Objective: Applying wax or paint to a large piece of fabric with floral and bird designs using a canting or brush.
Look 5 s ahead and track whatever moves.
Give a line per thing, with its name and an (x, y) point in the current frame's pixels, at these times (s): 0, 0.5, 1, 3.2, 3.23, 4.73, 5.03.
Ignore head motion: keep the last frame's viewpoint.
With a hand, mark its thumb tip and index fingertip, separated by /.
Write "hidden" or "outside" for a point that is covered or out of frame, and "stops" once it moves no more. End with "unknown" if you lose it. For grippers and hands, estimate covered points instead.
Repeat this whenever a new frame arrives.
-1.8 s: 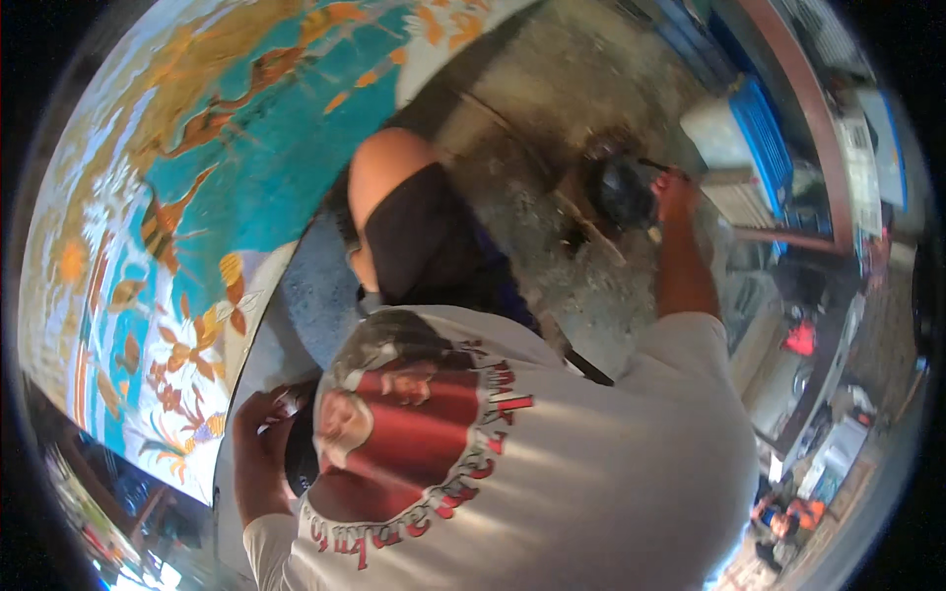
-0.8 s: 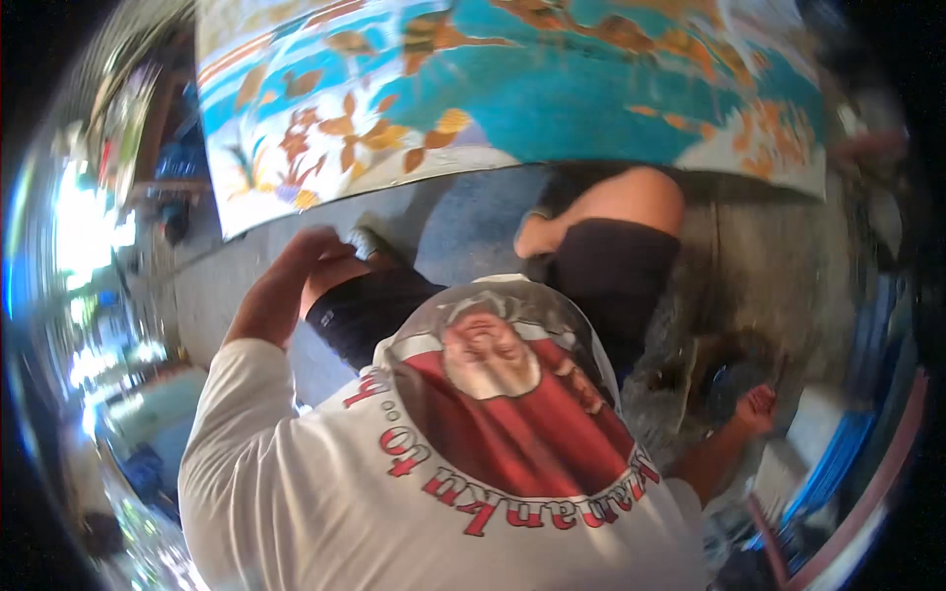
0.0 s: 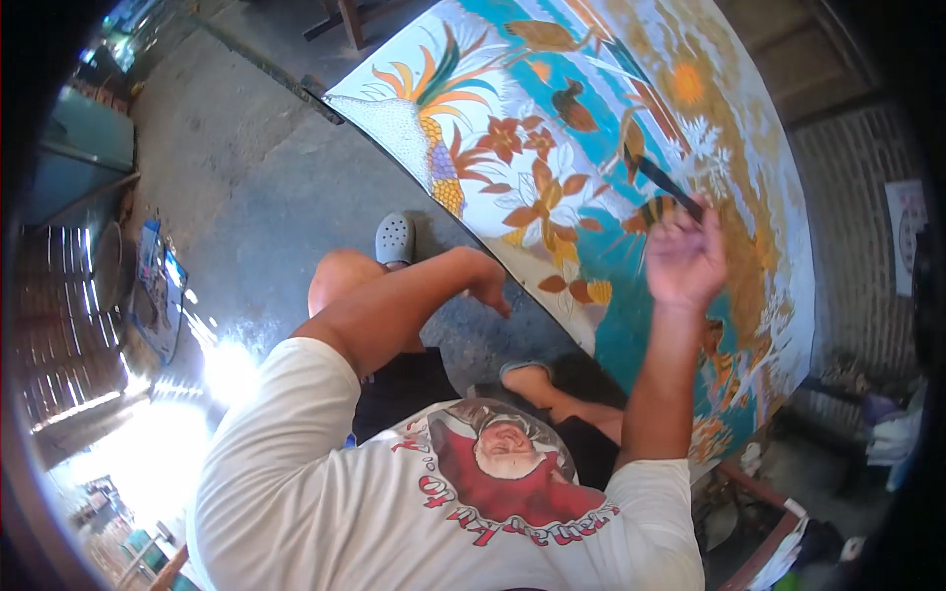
dark wax brush: (670, 188) (486, 73) (467, 71) (461, 75) (460, 76) (459, 90) (451, 105)
left hand: (506, 320)/(478, 298) (529, 312)/(502, 293) (534, 315)/(511, 294) (530, 311)/(526, 292) (531, 312)/(525, 293) (536, 319)/(519, 304) (533, 324)/(527, 312)
right hand: (713, 216)/(695, 194) (505, 71)/(495, 67) (477, 67)/(472, 65) (470, 74)/(468, 71) (471, 76)/(468, 73) (465, 91)/(464, 88) (459, 104)/(457, 101)

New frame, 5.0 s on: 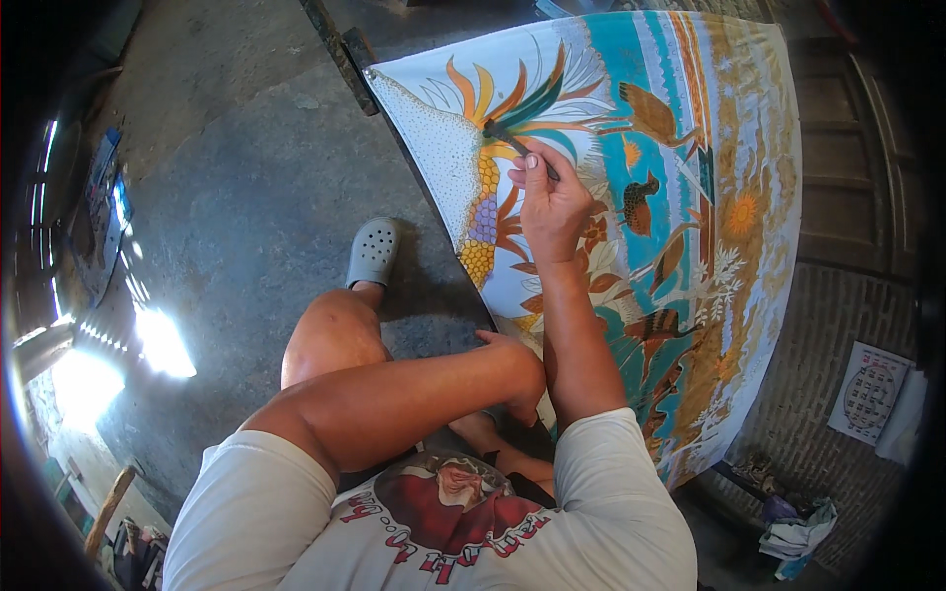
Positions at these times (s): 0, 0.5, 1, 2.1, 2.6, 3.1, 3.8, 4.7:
dark wax brush: (523, 151) (522, 151) (529, 152) (687, 422) (514, 587) (438, 540) hidden (719, 474)
left hand: (523, 420)/(513, 395) (523, 421)/(512, 397) (523, 420)/(512, 393) (509, 376)/(476, 348) (441, 328)/(411, 297) (429, 274)/(388, 244) (409, 290)/(390, 244) (489, 404)/(451, 377)
right hand: (536, 157)/(532, 146) (538, 157)/(534, 147) (547, 159)/(539, 149) (697, 447)/(695, 431) outside (440, 556)/(444, 557) outside/(445, 590) (719, 491)/(723, 479)

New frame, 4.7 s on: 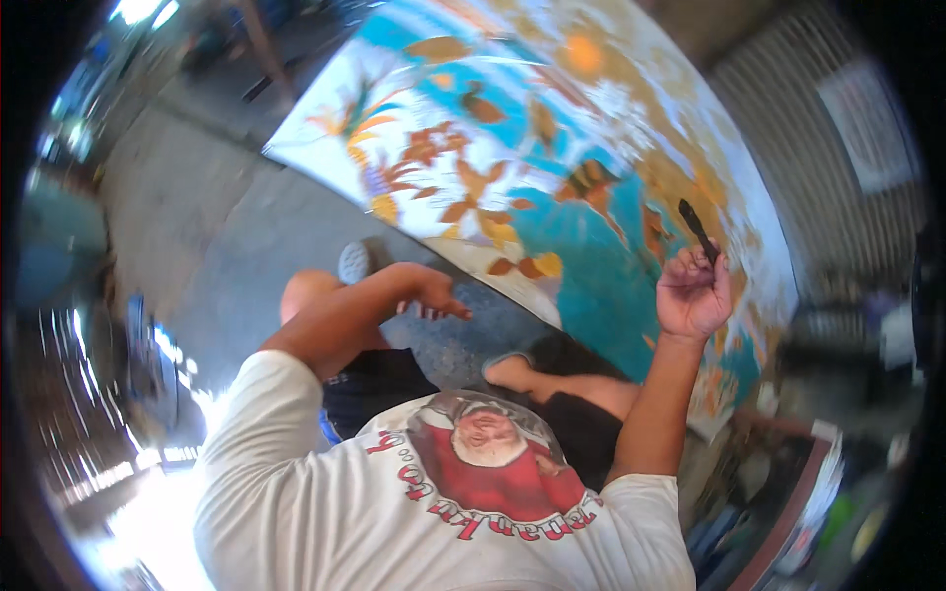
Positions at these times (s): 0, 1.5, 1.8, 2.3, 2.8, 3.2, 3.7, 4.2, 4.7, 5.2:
dark wax brush: (699, 233) (370, 136) (370, 134) (375, 128) (380, 123) (394, 111) (414, 99) (413, 99) (410, 92) (414, 89)
left hand: (462, 318)/(430, 319) (483, 323)/(473, 314) (484, 324)/(476, 313) (483, 325)/(469, 317) (479, 322)/(467, 316) (484, 327)/(466, 320) stops
right hand: (720, 253)/(707, 234) (385, 134)/(379, 131) (387, 127)/(382, 126) (386, 124)/(382, 123) (389, 121)/(386, 119) (405, 108)/(402, 108) (422, 97)/(421, 97) (425, 95)/(422, 95) (424, 91)/(417, 86) (428, 90)/(421, 85)

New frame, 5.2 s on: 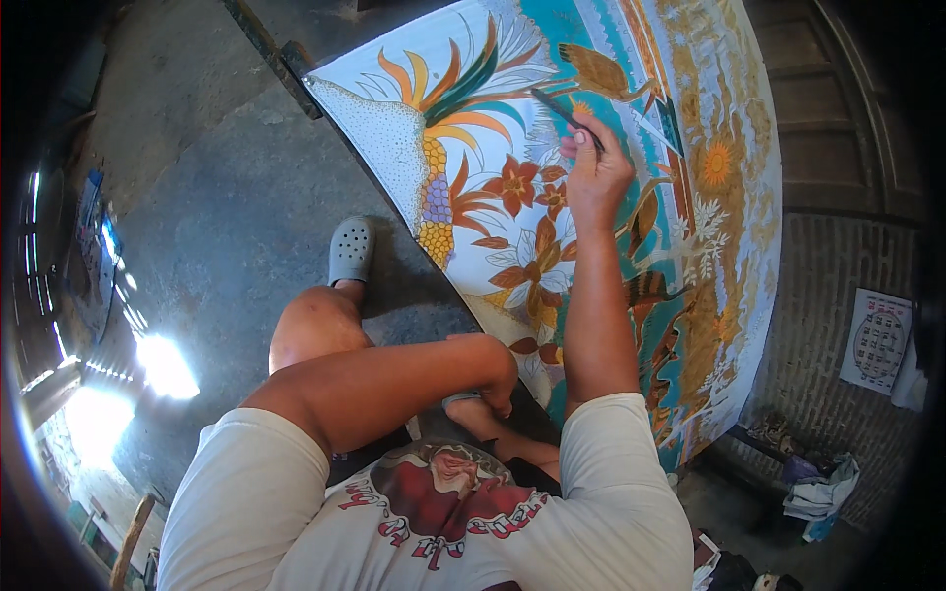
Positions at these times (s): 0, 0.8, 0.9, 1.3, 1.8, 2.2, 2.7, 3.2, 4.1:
dark wax brush: (566, 118) (578, 118) (572, 119) (528, 203) (643, 505) (498, 581) (466, 585) (522, 589) (528, 171)
left hand: (502, 416)/(479, 389) (502, 414)/(480, 388) (503, 413)/(480, 386) (510, 408)/(477, 379) (471, 370)/(433, 346) (414, 289)/(389, 259) (403, 290)/(381, 260) (412, 322)/(385, 286) (371, 136)/(393, 139)
right hand: (582, 132)/(576, 119) (591, 133)/(587, 120) (588, 133)/(583, 120) (579, 240)/(568, 216) (652, 521)/(648, 511) (501, 588)/(498, 585) (466, 581)/(467, 581) outside (564, 187)/(553, 170)

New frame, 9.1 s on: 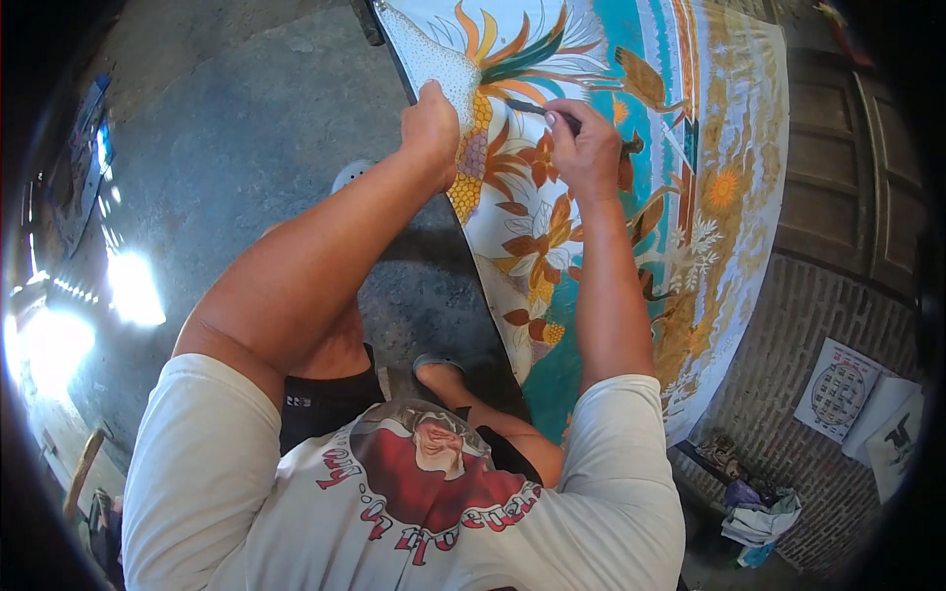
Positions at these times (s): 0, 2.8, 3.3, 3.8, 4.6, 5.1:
dark wax brush: (544, 112) (385, 502) (476, 526) (631, 536) (543, 120) (551, 116)
left hand: (432, 85)/(450, 104) (409, 133)/(375, 90) (397, 215)/(373, 172) (444, 272)/(398, 252) (464, 298)/(421, 273) (473, 311)/(431, 287)
right hand: (553, 115)/(551, 108) (389, 518)/(388, 514) (421, 565)/(417, 563) (622, 548)/(621, 543) (557, 129)/(549, 118) (561, 124)/(555, 115)

